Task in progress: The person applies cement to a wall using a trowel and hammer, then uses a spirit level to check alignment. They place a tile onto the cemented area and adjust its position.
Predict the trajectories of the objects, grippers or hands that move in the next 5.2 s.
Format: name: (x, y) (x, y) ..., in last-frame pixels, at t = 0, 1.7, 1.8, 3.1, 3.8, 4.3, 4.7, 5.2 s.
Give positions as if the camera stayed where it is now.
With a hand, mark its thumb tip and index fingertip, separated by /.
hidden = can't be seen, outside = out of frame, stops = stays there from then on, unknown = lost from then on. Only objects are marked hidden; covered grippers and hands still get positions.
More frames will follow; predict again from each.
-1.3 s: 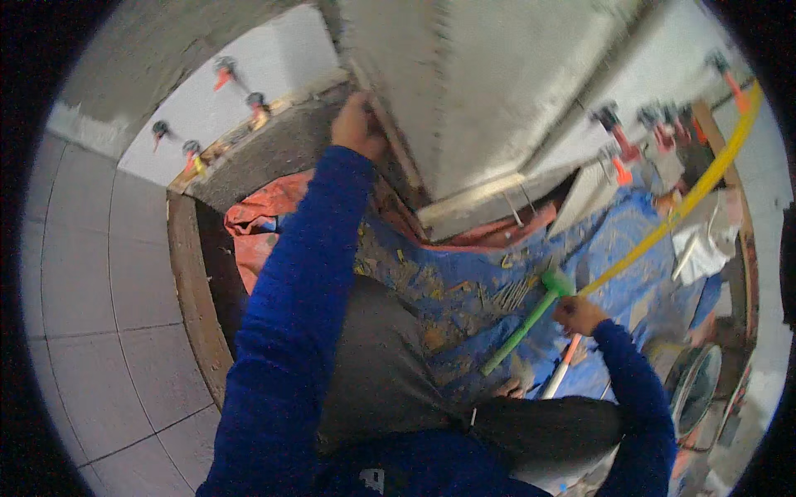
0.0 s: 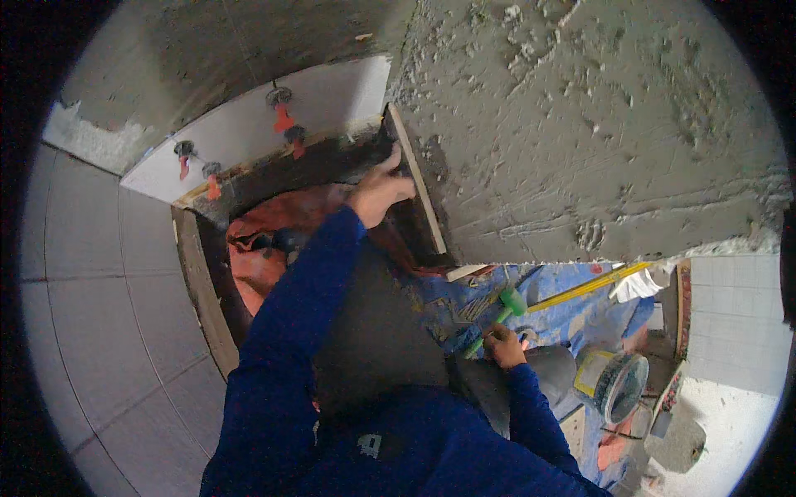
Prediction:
claw hammer with orange and white handle: (524, 340) (524, 340) (524, 340) (524, 340) (516, 334) (510, 329) (700, 403) (731, 415)
steel nail: hidden (763, 309) hidden hidden hidden hidden (779, 222) (777, 225)
right hand: (485, 341)/(485, 337) (732, 341)/(741, 332) (767, 304)/(773, 291) (470, 319)/(472, 321) (508, 331)/(514, 340) (513, 315)/(513, 321) (624, 343)/(622, 333) (658, 343)/(646, 320)

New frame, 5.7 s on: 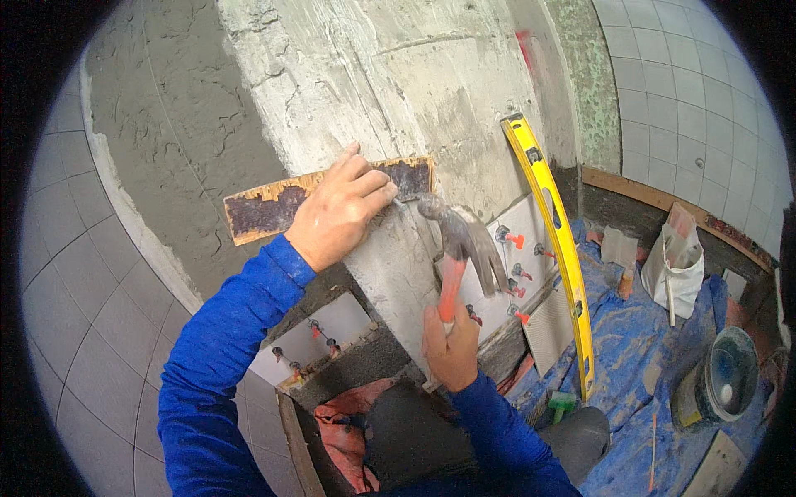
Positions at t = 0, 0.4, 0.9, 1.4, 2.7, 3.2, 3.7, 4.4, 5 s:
dark plywood strip: (331, 196) (328, 200) (313, 214) (310, 218) (306, 221) (398, 379) (423, 356) (412, 347) (418, 344)
claw hammer with orange and white handle: (451, 281) (437, 253) (485, 329) (516, 414) (445, 282) (532, 353) (487, 296) (519, 318) (626, 371)
steel nail: (400, 204) (394, 198) (364, 208) (374, 207) (369, 201) (377, 362) (403, 350) (386, 339) (389, 335)
left hand: (365, 204)/(392, 186) (326, 228)/(326, 154) (300, 251)/(284, 206) (305, 246)/(289, 207) (310, 248)/(286, 209) (397, 373)/(409, 380) (419, 351)/(422, 359) (404, 334)/(415, 340) (407, 332)/(407, 336)
right hand: (427, 306)/(433, 306) (425, 288)/(431, 287) (430, 348)/(432, 348) (430, 363)/(426, 355) (434, 318)/(440, 321) (513, 368)/(520, 372) (477, 310)/(477, 325) (514, 320)/(510, 330) (624, 354)/(622, 364)

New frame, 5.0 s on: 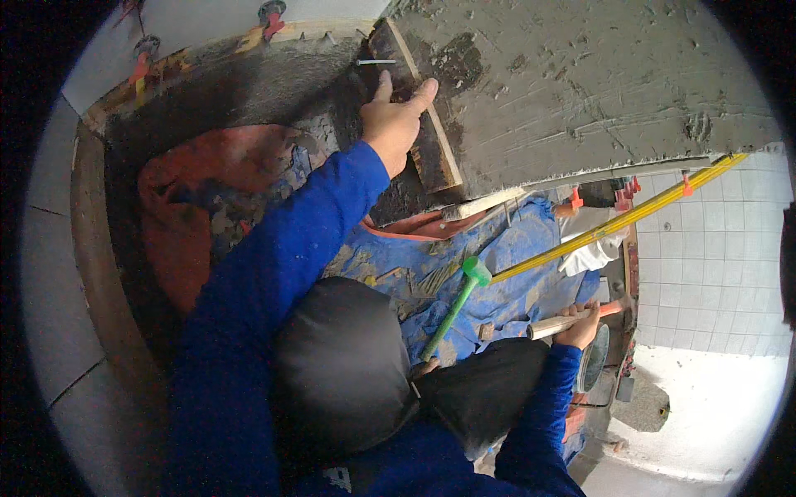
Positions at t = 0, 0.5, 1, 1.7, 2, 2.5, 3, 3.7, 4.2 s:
claw hammer with orange and white handle: (590, 314) (577, 299) (572, 287) (584, 326) (582, 323) stops
left hand: (436, 84)/(390, 81) (431, 92)/(396, 78) (440, 101)/(401, 86) (439, 107)/(393, 87) (441, 107)/(404, 90) (443, 113)/(402, 91) stops
right hand: (598, 301)/(588, 304) (582, 285)/(573, 288) (576, 274)/(565, 281) (595, 310)/(588, 311) (592, 309)/(587, 307) (590, 303)/(584, 311) stops

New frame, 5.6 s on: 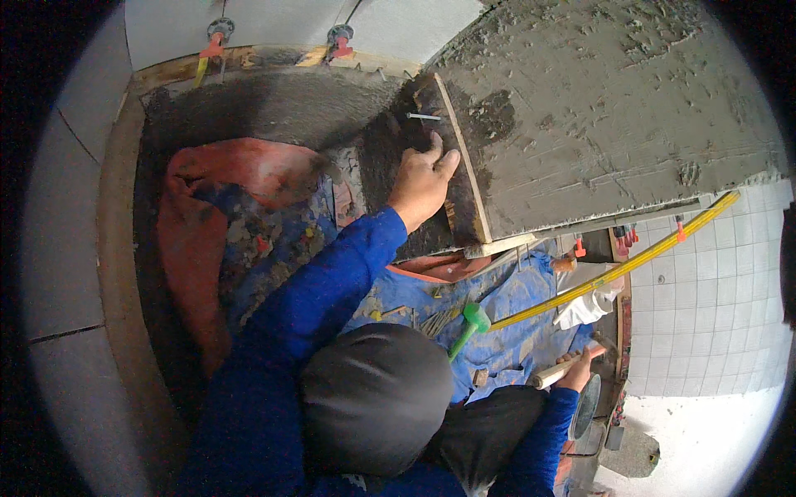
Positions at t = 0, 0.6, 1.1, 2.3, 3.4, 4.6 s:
dark plywood strip: (455, 159) (451, 165) (448, 166) (464, 177) (438, 170) hidden
claw hammer with orange and white handle: (580, 360) (653, 349) (572, 178) (402, 83) (706, 278) hidden
left hand: (455, 159)/(432, 139) (454, 164)/(436, 156) (452, 168)/(434, 154) (463, 164)/(440, 164) (439, 171)/(421, 178) (455, 230)/(439, 221)
right hand: (589, 346)/(579, 351) (623, 345)/(619, 348) (615, 263)/(613, 221) (449, 74)/(403, 79) (739, 319)/(710, 277) (411, 186)/(373, 163)

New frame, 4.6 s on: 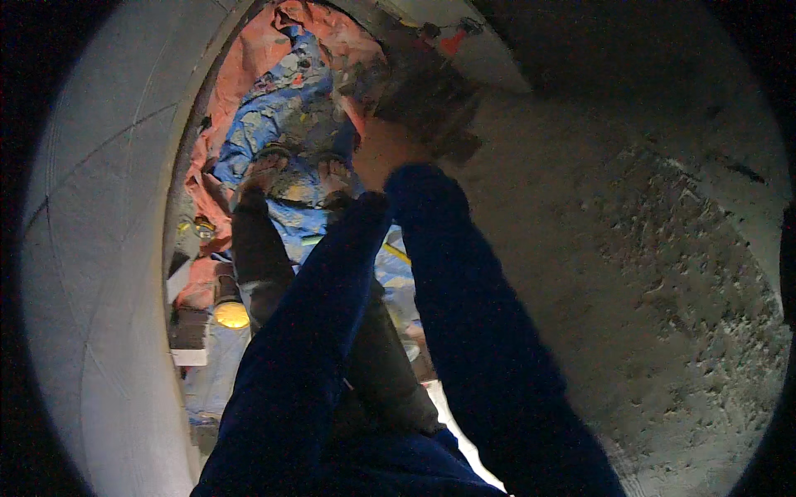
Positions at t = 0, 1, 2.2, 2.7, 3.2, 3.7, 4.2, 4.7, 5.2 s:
claw hammer with orange and white handle: hidden (419, 91) (440, 96) (436, 72) (414, 69) (399, 58) (377, 11) (366, 3) (459, 85)
left hand: (404, 174)/(404, 160) (447, 140)/(438, 122) (447, 148)/(436, 131) (446, 148)/(439, 135) (442, 150)/(438, 130) (447, 146)/(439, 131) (444, 146)/(440, 133) (445, 147)/(439, 128) (438, 163)/(432, 139)
right hand: (363, 150)/(366, 121) (456, 121)/(424, 83) (448, 110)/(442, 79) (474, 108)/(470, 81) (448, 104)/(448, 75) (442, 91)/(436, 63) (433, 71)/(431, 33) (423, 72)/(412, 25) (487, 131)/(495, 96)

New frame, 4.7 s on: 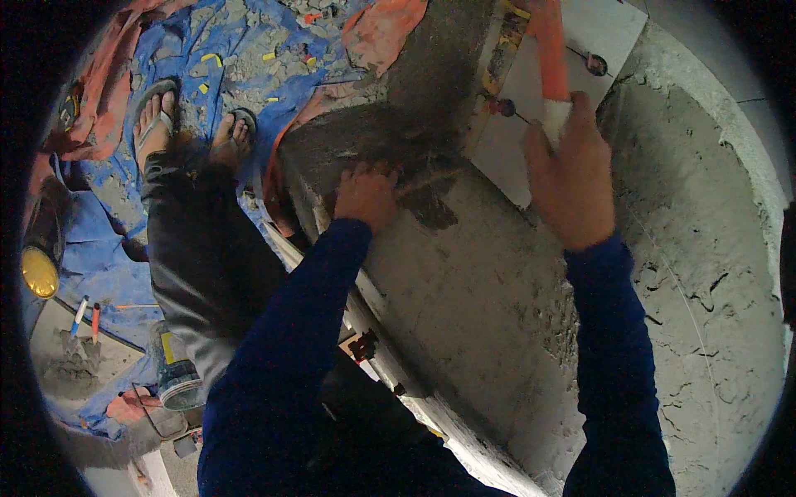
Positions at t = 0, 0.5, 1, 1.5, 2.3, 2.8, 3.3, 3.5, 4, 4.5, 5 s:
dark plywood strip: (404, 174) (398, 184) (383, 187) stops
claw hammer with orange and white handle: (553, 68) (504, 170) (481, 224) (483, 229) (499, 233) (495, 230) (503, 232) (505, 228) (490, 229) (473, 206) (451, 198)
left hand: (390, 194)/(393, 172) (374, 206)/(379, 178) (319, 169)/(317, 156) (191, 189)/(188, 186) (213, 165)/(204, 169) (205, 185)/(197, 181) (201, 201)/(194, 198) (198, 202)/(192, 199) (185, 145)/(184, 139) (287, 159)/(287, 151) (348, 183)/(348, 182)
right hand: (519, 147)/(546, 111) (504, 223)/(521, 198) (482, 269)/(478, 245) (479, 282)/(480, 255) (485, 300)/(489, 272) (470, 292)/(474, 262) (488, 296)/(491, 267) (490, 287)/(492, 259) (495, 283)/(500, 249) (481, 262)/(486, 230) (469, 257)/(474, 219)

